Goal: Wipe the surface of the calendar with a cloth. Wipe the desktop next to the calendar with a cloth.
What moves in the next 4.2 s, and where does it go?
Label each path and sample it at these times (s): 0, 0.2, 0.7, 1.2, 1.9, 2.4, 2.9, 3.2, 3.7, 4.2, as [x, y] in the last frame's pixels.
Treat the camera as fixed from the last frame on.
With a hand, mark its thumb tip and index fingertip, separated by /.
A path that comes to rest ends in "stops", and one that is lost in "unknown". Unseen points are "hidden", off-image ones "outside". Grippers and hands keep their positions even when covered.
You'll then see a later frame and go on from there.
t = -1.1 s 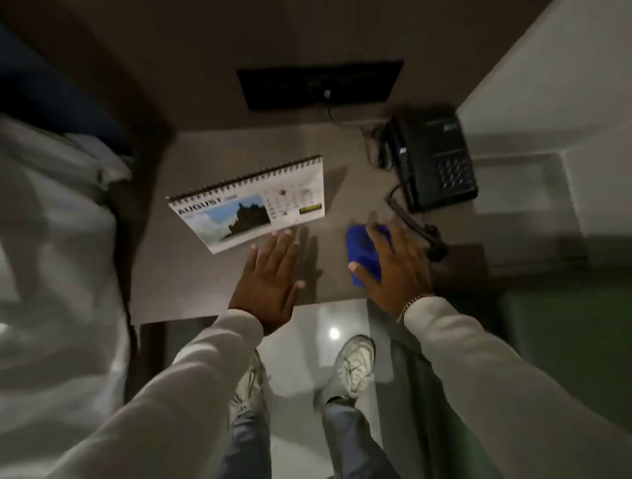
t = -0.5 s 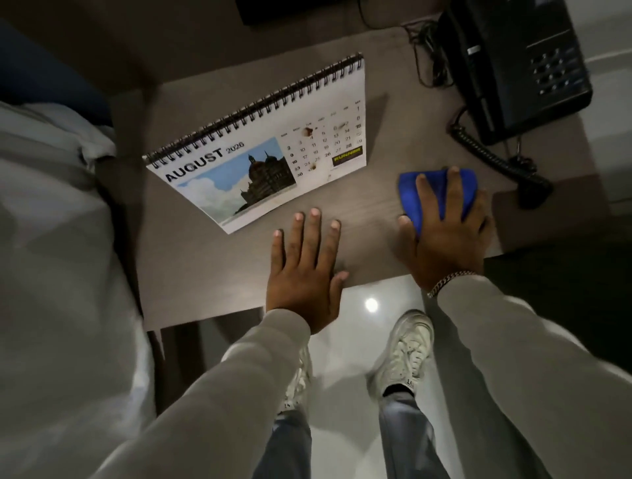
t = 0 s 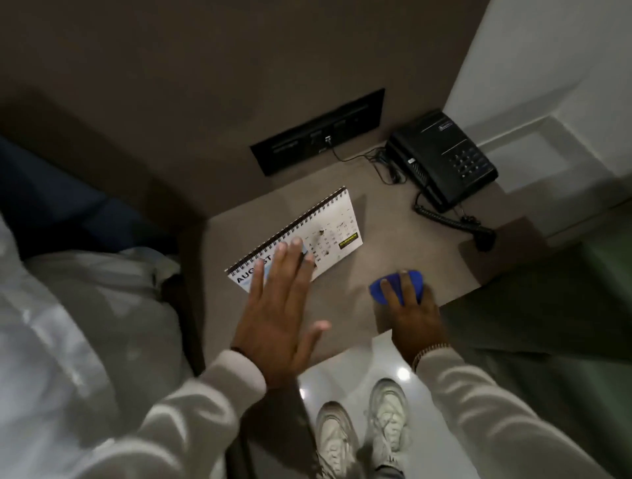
white spiral desk calendar: [304, 247] [304, 247] [314, 243] [318, 239] [314, 242] [316, 242] [317, 242] [319, 239] [308, 240] [301, 246]
blue cloth: [397, 290] [355, 290] [344, 241] [326, 247] [345, 245] [343, 242] [349, 233] [316, 263] [366, 277] [406, 243]
left hand: [327, 314]/[310, 253] [302, 257]/[286, 197] [307, 271]/[309, 206] [307, 277]/[317, 207] [300, 258]/[313, 207] [306, 275]/[315, 209] [307, 276]/[312, 209] [311, 273]/[316, 209] [305, 274]/[309, 208] [266, 241]/[242, 198]
right hand: [395, 318]/[387, 277] [345, 305]/[355, 274] [327, 242]/[357, 224] [298, 251]/[324, 228] [325, 245]/[350, 228] [324, 241]/[348, 225] [328, 235]/[350, 221] [293, 272]/[323, 252] [369, 298]/[365, 267] [385, 263]/[397, 230]

